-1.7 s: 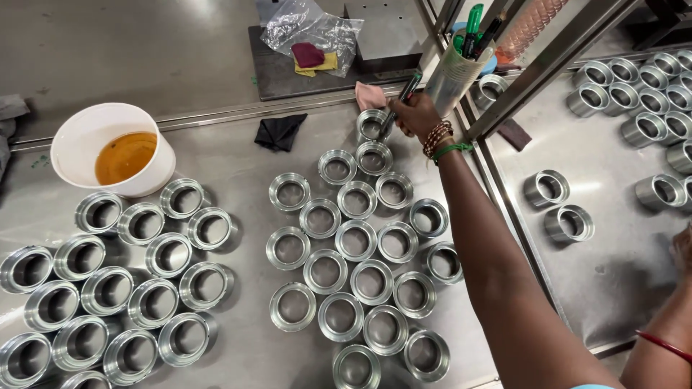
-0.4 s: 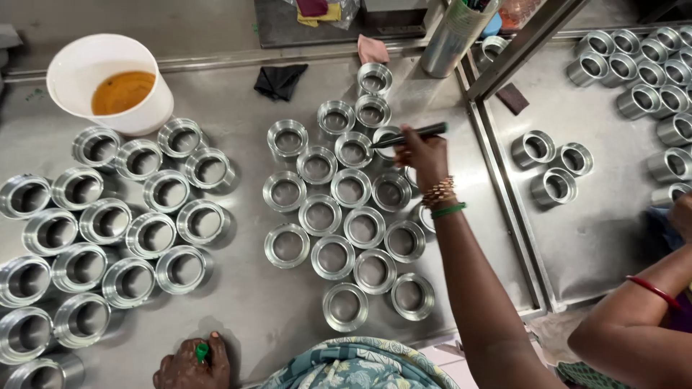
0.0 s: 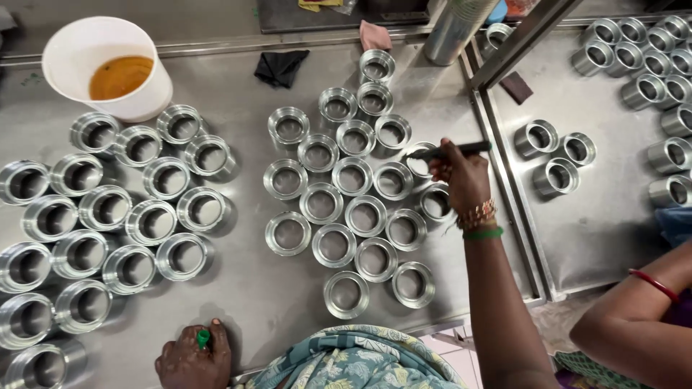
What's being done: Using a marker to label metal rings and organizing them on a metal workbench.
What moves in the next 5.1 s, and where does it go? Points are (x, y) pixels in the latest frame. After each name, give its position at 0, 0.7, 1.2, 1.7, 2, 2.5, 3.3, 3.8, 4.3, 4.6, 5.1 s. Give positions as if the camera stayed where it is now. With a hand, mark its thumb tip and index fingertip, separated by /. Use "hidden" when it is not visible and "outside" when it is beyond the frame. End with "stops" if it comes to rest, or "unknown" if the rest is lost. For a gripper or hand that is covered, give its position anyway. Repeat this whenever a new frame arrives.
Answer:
black marker with green end: (448, 151) (446, 159) (462, 195) (487, 206) (386, 256) (428, 240) (464, 267) (407, 280) (339, 314) (324, 314) (432, 247)
green marker cap: (202, 339) (201, 336) (196, 338) (198, 339) (196, 333) (197, 328) (190, 322) (213, 324) (241, 327) (262, 329) (392, 231)
left hand: (214, 323)/(206, 335) (213, 320)/(203, 333) (210, 322)/(200, 336) (210, 323)/(201, 337) (209, 321)/(200, 334) (208, 319)/(200, 334) (205, 313)/(195, 331) (265, 301)/(275, 322) (300, 318)/(296, 353) (289, 320)/(280, 338) (280, 284)/(263, 264)
right hand: (447, 141)/(437, 153) (444, 149)/(440, 162) (460, 188)/(455, 199) (480, 198)/(471, 210) (380, 254)/(380, 264) (418, 239)/(416, 255) (465, 261)/(461, 277) (408, 280)/(398, 284) (324, 335)/(321, 326) (339, 328)/(324, 300) (463, 268)/(450, 253)

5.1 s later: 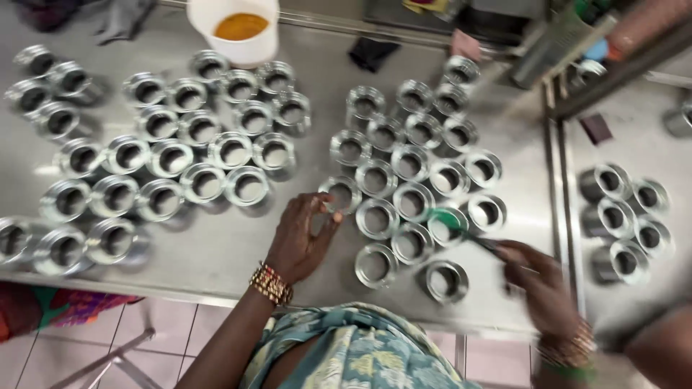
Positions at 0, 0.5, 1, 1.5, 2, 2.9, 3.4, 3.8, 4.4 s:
black marker with green end: (481, 242) (542, 235) stops
green marker cap: (446, 218) (539, 209) stops
batch of metal rings: (195, 151) (195, 151) (217, 172) (159, 155) (58, 108) (33, 119) stops
metal ring: (349, 148) (349, 148) (349, 148) (349, 148) (349, 148) (349, 148) (308, 153) (265, 158) (209, 165)
metal ring: (461, 71) (461, 71) (461, 71) (461, 71) (461, 71) (461, 71) (465, 63) (397, 78) (307, 105)
metal ring: (450, 99) (450, 99) (450, 99) (450, 99) (450, 99) (450, 99) (454, 101) (406, 115) (326, 138)
metal ring: (458, 134) (458, 134) (458, 134) (458, 134) (458, 134) (458, 134) (470, 126) (449, 124) (378, 145)
metal ring: hidden hidden hidden hidden hidden hidden (500, 150) (445, 157) (374, 183)
left hand: (343, 224)/(331, 203) (337, 201)/(322, 175) (341, 219)/(335, 186) (258, 207)/(257, 175) (137, 169)/(121, 151) (262, 199)/(249, 177) (472, 123)/(473, 78) (406, 139)/(408, 95) (331, 167)/(325, 117)
right hand: (511, 264)/(500, 250) (416, 139)/(426, 115) (278, 107)/(282, 84) (205, 92)/(219, 70) (131, 118)/(141, 87) (526, 122)/(527, 118) (524, 123)/(505, 111) (460, 122)/(451, 110) (470, 82)/(471, 83)

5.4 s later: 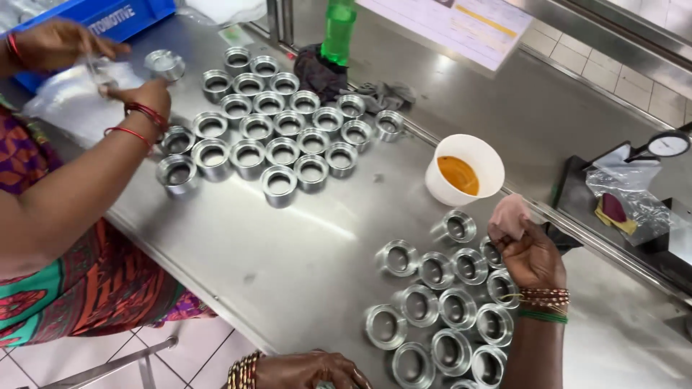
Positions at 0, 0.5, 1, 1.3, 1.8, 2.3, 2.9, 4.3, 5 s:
pink cloth: (509, 215) (512, 191) (462, 158) (514, 150) (460, 260) (452, 300) (428, 308) (410, 292) (527, 330)
metal ring: (399, 258) (399, 258) (399, 258) (404, 253) (448, 266) (392, 275) (227, 200) stops
metal ring: hidden hidden hidden hidden hidden (431, 304) (400, 302) (382, 232) (382, 232)
metal ring: hidden hidden hidden hidden hidden hidden (428, 292) (391, 299) (344, 175)
metal ring: hidden hidden hidden hidden hidden (453, 268) (453, 268) (453, 268) (439, 260)
left hand: outside (212, 336)/(227, 331) unknown
right hand: (526, 216)/(516, 206) (515, 185)/(512, 181) (460, 158)/(469, 156) (521, 150)/(515, 147) (463, 259)/(452, 253) (463, 293)/(446, 283) (439, 297)/(420, 291) (414, 282)/(403, 273) (548, 334)/(535, 315)

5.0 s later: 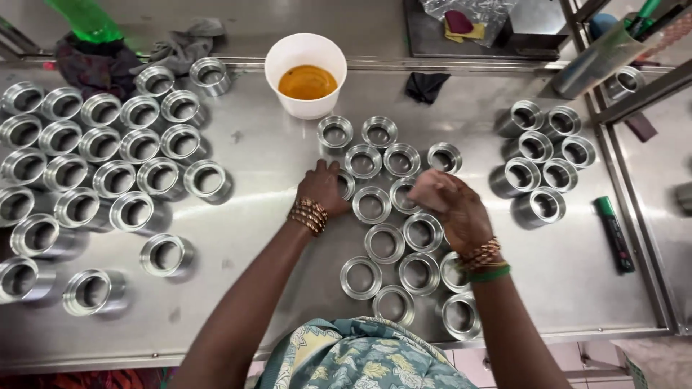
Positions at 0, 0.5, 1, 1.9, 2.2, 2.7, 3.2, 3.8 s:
pink cloth: (428, 190) (324, 241) (332, 214) (335, 229) (349, 163) (318, 196) (324, 172) (332, 141)
metal ring: (339, 185) (332, 232) (184, 215) stops
metal ring: (371, 204) (371, 204) (369, 203) (314, 232) (200, 251) (185, 260) stops
metal ring: (363, 161) (363, 161) (363, 161) (363, 161) (364, 161) (318, 200) (313, 219) (221, 221)
left hand: (348, 209)/(332, 165) (328, 224)/(309, 214) (296, 240)/(281, 196) (323, 248)/(306, 219) (265, 245)/(242, 214) (334, 223)/(304, 180) (314, 240)/(309, 205) (244, 240)/(233, 207)
right hand: (444, 181)/(431, 172) (333, 212)/(322, 208) (333, 207)/(327, 195) (334, 211)/(323, 210) (351, 148)/(347, 141) (317, 187)/(311, 171) (319, 203)/(307, 197) (334, 125)/(326, 118)

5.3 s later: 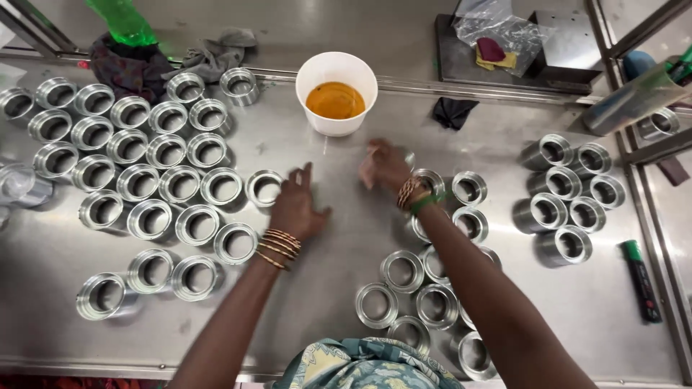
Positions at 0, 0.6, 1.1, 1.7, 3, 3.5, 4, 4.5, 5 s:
pink cloth: (370, 170) (385, 215) (400, 257) (401, 211) (364, 195) (359, 240) (395, 221) (414, 202) (415, 209)
metal ring: (398, 160) (327, 239) (284, 230) (278, 239) stops
metal ring: (431, 214) (431, 214) (431, 214) (372, 221) (263, 182) stops
metal ring: (428, 184) (428, 184) (428, 184) (428, 184) (357, 194) (366, 225) (287, 198) (308, 191) (308, 191)
metal ring: hidden hidden hidden hidden (431, 217) (431, 217) (416, 218) (388, 201) (397, 224)
left hand: (324, 206)/(305, 162) (330, 249)/(317, 226) (312, 252)/(311, 213) (376, 247)/(372, 189) (352, 229)/(347, 169) (364, 223)/(344, 210) (328, 225)/(329, 176) (390, 235)/(380, 171) (386, 244)/(396, 205)
right hand: (371, 158)/(367, 146) (335, 222)/(323, 217) (399, 237)/(388, 231) (417, 200)/(408, 192) (377, 179)/(367, 172) (375, 210)/(360, 206) (411, 205)/(403, 195) (430, 194)/(420, 190) (414, 201)/(400, 195)

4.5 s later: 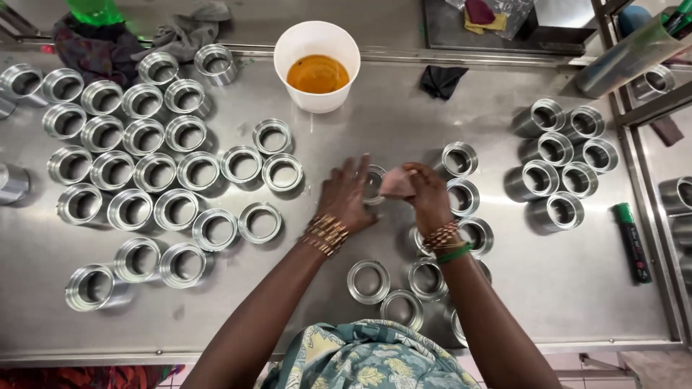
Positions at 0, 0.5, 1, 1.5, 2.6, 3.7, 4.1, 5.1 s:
pink cloth: (396, 184) (398, 190) (400, 196) hidden (499, 164) (440, 190) (411, 192) (390, 219)
metal ring: (370, 184) (380, 205) (371, 220) (388, 221) (311, 127) stops
metal ring: (460, 159) (460, 159) (460, 159) (460, 159) (447, 160) (307, 210) (301, 213) (301, 213)
metal ring: (462, 197) (462, 197) (462, 197) (462, 197) (462, 197) (385, 204) (358, 206) (300, 168)
left hand: (374, 218)/(360, 155) (371, 226)/(378, 187) (376, 243)/(372, 200) (364, 218)/(359, 198) (425, 185)/(460, 146) (326, 228)/(328, 194) (366, 229)/(365, 187) (361, 230)/(367, 179)
right hand: (411, 174)/(401, 171) (396, 183)/(382, 178) (397, 192)/(393, 179) (391, 195)/(373, 194) (512, 161)/(506, 151) (451, 179)/(440, 170) (418, 176)/(409, 170) (404, 212)/(397, 204)

